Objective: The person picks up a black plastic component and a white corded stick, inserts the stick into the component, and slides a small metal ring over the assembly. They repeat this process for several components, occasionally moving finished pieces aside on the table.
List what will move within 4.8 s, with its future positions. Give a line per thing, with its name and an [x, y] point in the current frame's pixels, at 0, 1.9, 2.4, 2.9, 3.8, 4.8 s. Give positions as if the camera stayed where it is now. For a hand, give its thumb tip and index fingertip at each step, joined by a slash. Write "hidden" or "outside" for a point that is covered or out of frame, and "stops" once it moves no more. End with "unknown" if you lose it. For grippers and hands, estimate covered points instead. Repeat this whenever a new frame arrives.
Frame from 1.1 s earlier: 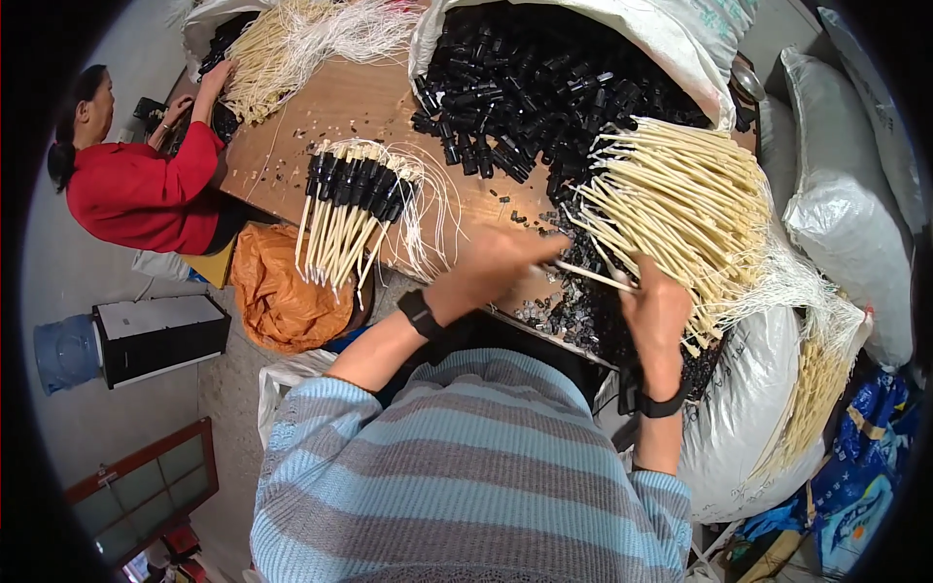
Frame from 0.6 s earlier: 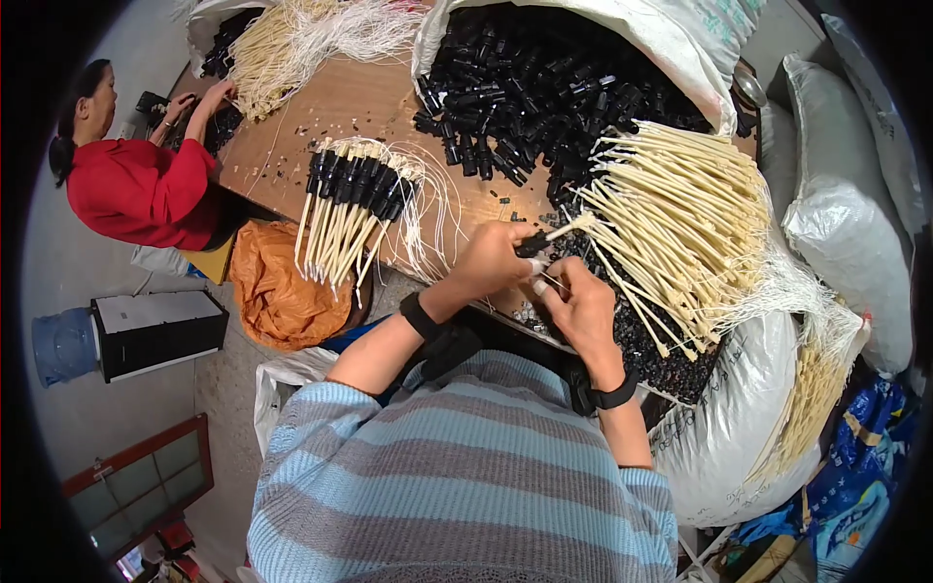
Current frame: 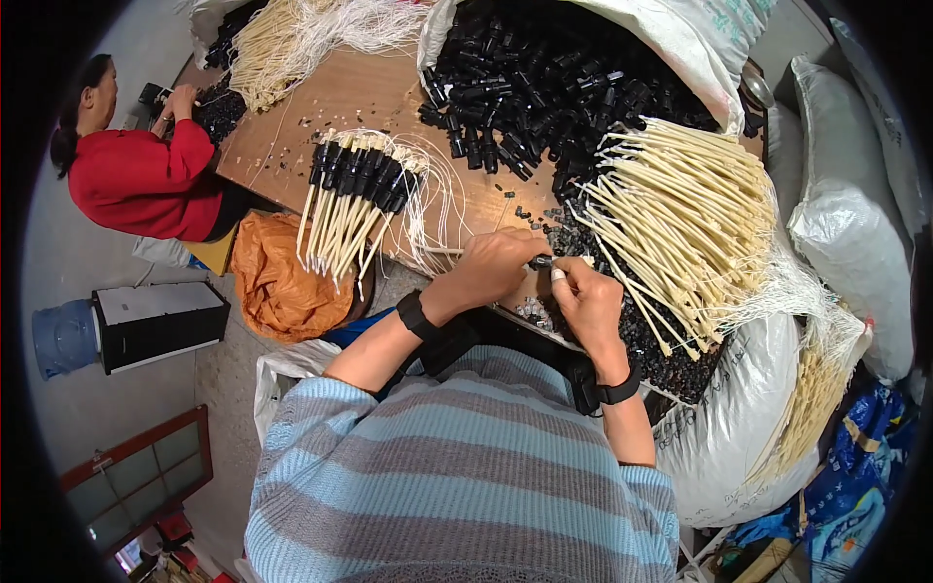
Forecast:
cream corded stick: [455, 252] [485, 256] [477, 244] [488, 223] [311, 239] [377, 240]
black plastic tube component: [538, 262] hidden [547, 256] [563, 267] [355, 162] [399, 199]
left hand: [514, 266]/[546, 251] [566, 272]/[585, 267] [546, 254]/[556, 248] [550, 264]/[575, 246] [364, 168]/[356, 147] [494, 195]/[496, 181]
right hand: [558, 272]/[559, 267] [574, 269]/[568, 263] [569, 273]/[573, 265] [575, 276]/[575, 262] [535, 252]/[539, 228] [645, 295]/[650, 293]

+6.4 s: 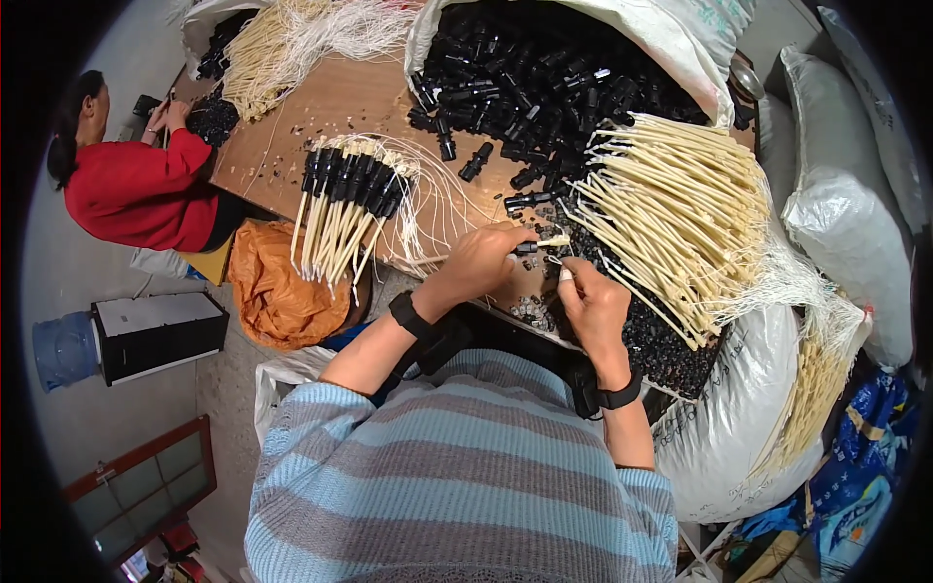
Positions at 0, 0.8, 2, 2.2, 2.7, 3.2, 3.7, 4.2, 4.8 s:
cream corded stick: [542, 243] [443, 261] [465, 256] [468, 257] [469, 255] [450, 256] [394, 261] [402, 248] [402, 248]
black plastic tube component: [523, 248] [529, 265] [552, 270] [553, 269] [560, 274] [513, 251] [467, 230] [425, 211] [425, 211]
cream corded stick: hidden hidden hidden hidden hidden hidden hidden [622, 274] [574, 267]
black plastic tube component: [528, 200] [528, 200] [528, 200] [528, 200] [528, 200] [528, 200] [528, 200] [538, 192] [525, 236]
left hand: [507, 255]/[532, 237] [525, 265]/[539, 256] [545, 262]/[567, 233] [553, 261]/[569, 229] [542, 273]/[562, 257] [533, 277]/[538, 269] [463, 204]/[465, 185] [522, 195]/[538, 170] [527, 245]/[541, 234]
right hand: [561, 272]/[561, 263] [548, 280]/[548, 268] [557, 263]/[551, 266] [562, 258]/[555, 257] [589, 269]/[583, 261] [545, 279]/[556, 268] [550, 295]/[555, 273] [644, 297]/[649, 292] [577, 279]/[575, 266]

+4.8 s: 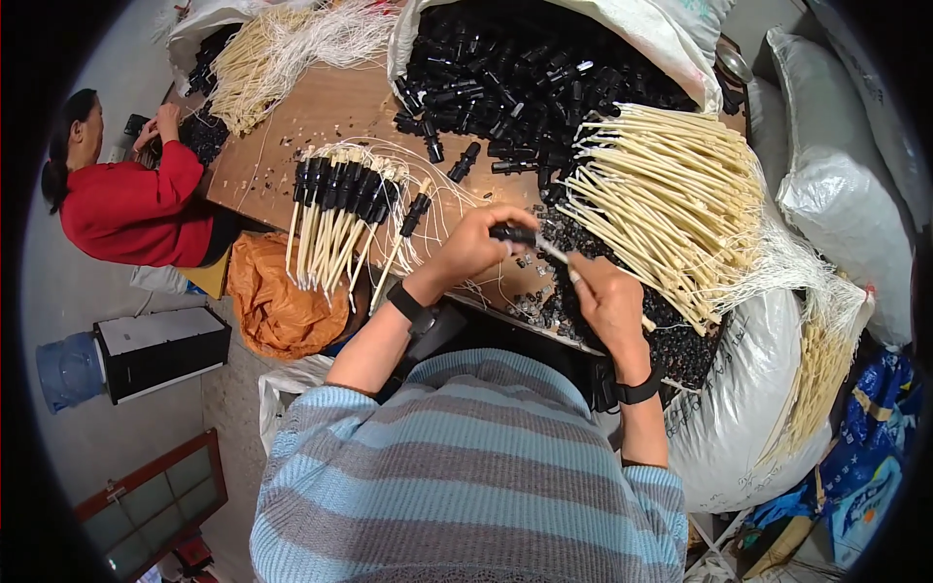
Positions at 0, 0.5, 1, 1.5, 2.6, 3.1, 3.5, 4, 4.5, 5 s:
cream corded stick: [567, 261] [472, 262] [537, 226] [434, 261] [502, 273] [465, 262] [460, 254] [468, 255] [449, 256] [373, 262]
black plastic tube component: [513, 233] [514, 236] [515, 239] [525, 258] [548, 275] [556, 265] [543, 261] [565, 269] [492, 233] [424, 202]
left hand: [518, 242]/[531, 230] [555, 291]/[576, 272] [519, 253]/[524, 239] [503, 265]/[530, 246] [500, 213]/[524, 190] [542, 248]/[553, 251] [539, 258]/[550, 249] [548, 285]/[565, 261] [536, 277]/[543, 263] [429, 206]/[420, 164]
right hand: [570, 273]/[568, 260] [578, 274]/[579, 267] [545, 279]/[547, 271] [554, 267]/[555, 262] [564, 275]/[560, 273] [563, 264]/[561, 262] [558, 264]/[559, 259] [595, 268]/[587, 256] [550, 274]/[566, 271] [517, 308]/[520, 288]

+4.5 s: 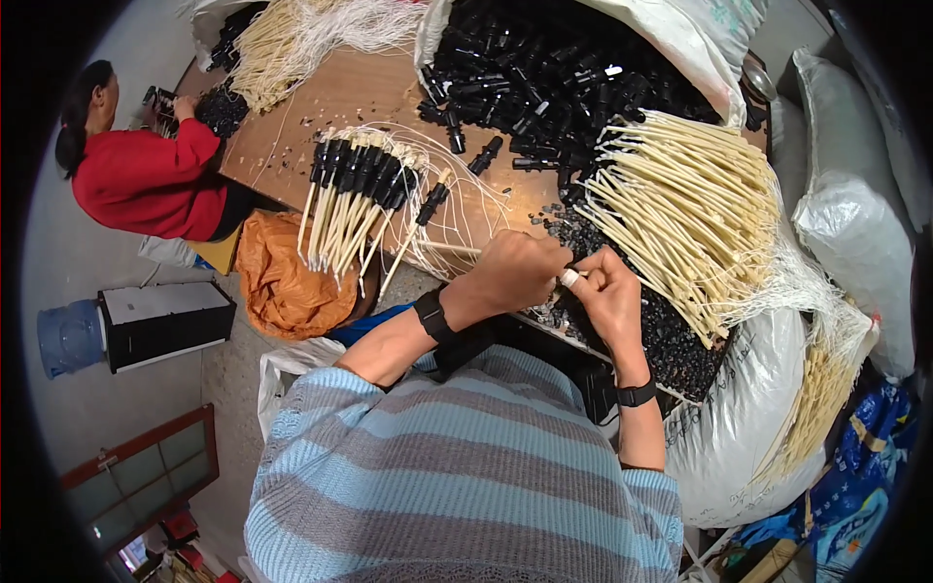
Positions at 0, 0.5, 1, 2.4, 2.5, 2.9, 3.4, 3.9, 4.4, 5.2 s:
cream corded stick: [464, 249] [386, 250] hidden [407, 244] stops
black plastic tube component: [510, 230] [443, 194] hidden [432, 205] stops
cream corded stick: hidden hidden [633, 274] [560, 232] [554, 234] [456, 247] [455, 249] [475, 278] [493, 305] [474, 249]
black plastic tube component: [485, 154] [485, 154] [504, 178] [537, 240] [533, 241] [545, 261] [545, 269] [542, 284] [539, 296] [562, 272]
left hand: [549, 277]/[557, 264] [447, 198]/[442, 156] [493, 169]/[503, 153] [529, 257]/[544, 240] [521, 249]/[543, 232] [522, 263]/[554, 247] [545, 267]/[550, 262] [539, 279]/[544, 274] [527, 256]/[543, 249] [561, 260]/[586, 238]
right hand: [564, 276]/[580, 274] [528, 307]/[533, 287] [658, 292]/[660, 284] [560, 277]/[563, 266] [571, 272]/[571, 264] [566, 273]/[564, 265] [559, 276]/[560, 264] [555, 289]/[548, 271] [552, 289]/[548, 278] [567, 266]/[561, 266]

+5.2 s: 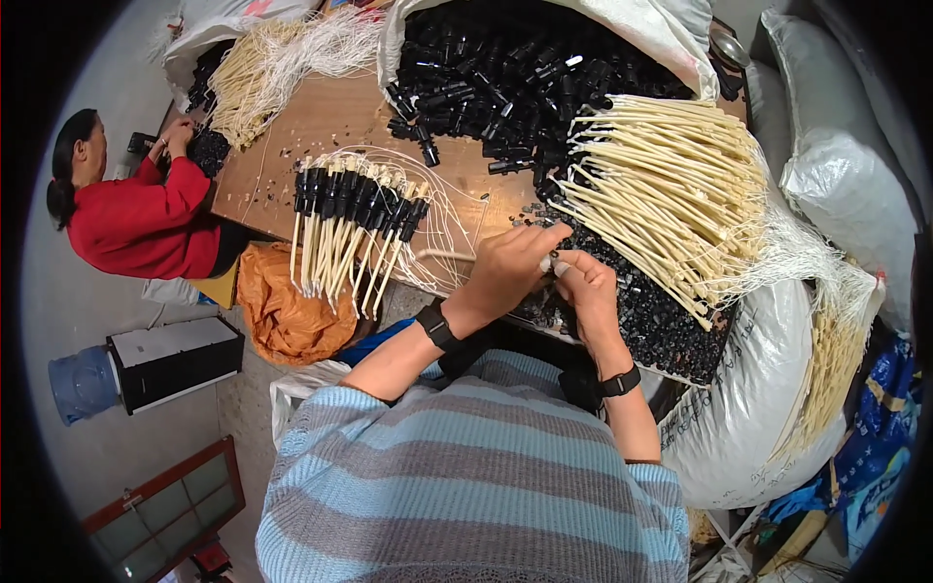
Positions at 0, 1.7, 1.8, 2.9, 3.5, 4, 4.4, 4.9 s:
cream corded stick: [461, 257] hidden hidden [450, 260] [371, 276] [392, 263] stops
black plastic tube component: [550, 270] [536, 258] [536, 257] [548, 262] [436, 216] [413, 220] stops
cream corded stick: hidden hidden hidden hidden hidden [610, 237] [598, 241] [566, 260]
black plastic tube component: [509, 166] [509, 166] [509, 166] [509, 166] [509, 166] [506, 169] [507, 200] [509, 225]
left hand: [547, 258]/[567, 234] [532, 252]/[540, 245] [533, 252]/[541, 246] [539, 276]/[556, 253] [437, 223]/[436, 206] [495, 186]/[519, 168] [502, 209]/[511, 183] [504, 228]/[527, 216]
right hand: [554, 263]/[548, 264] [555, 272]/[558, 267] [554, 272]/[557, 267] [581, 277]/[572, 257] [561, 262]/[567, 243] [638, 262]/[641, 258] [616, 264]/[620, 251] [596, 288]/[598, 279]

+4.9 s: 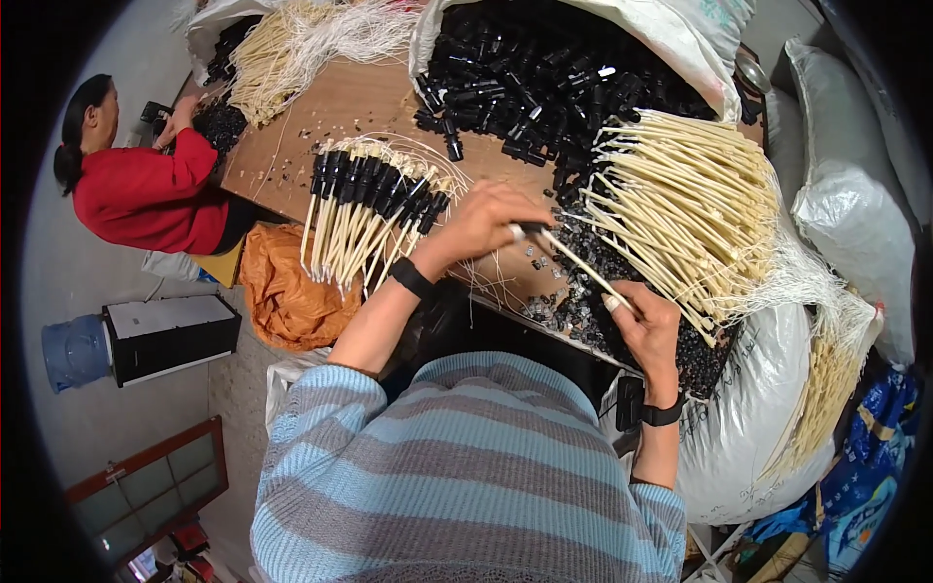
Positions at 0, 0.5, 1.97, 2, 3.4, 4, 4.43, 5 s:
cream corded stick: [583, 267] [569, 255] [462, 248] [462, 248] [535, 277] [492, 251] [483, 254] [467, 255]
black plastic tube component: [531, 226] [556, 253] [549, 266] [548, 266] [574, 284] [575, 267] [562, 264] [561, 270]
left hand: [524, 229]/[549, 220] [552, 261]/[559, 250] [524, 266]/[555, 253] [525, 267]/[556, 253] [537, 194]/[553, 181] [574, 261]/[583, 241] [564, 261]/[566, 251] [551, 278]/[568, 262]
right hand: [610, 296]/[612, 287] [599, 266]/[606, 266] [573, 282]/[570, 267] [572, 281]/[569, 267] [588, 282]/[589, 278] [581, 265]/[574, 262] [579, 271]/[580, 269] [579, 286]/[578, 267]

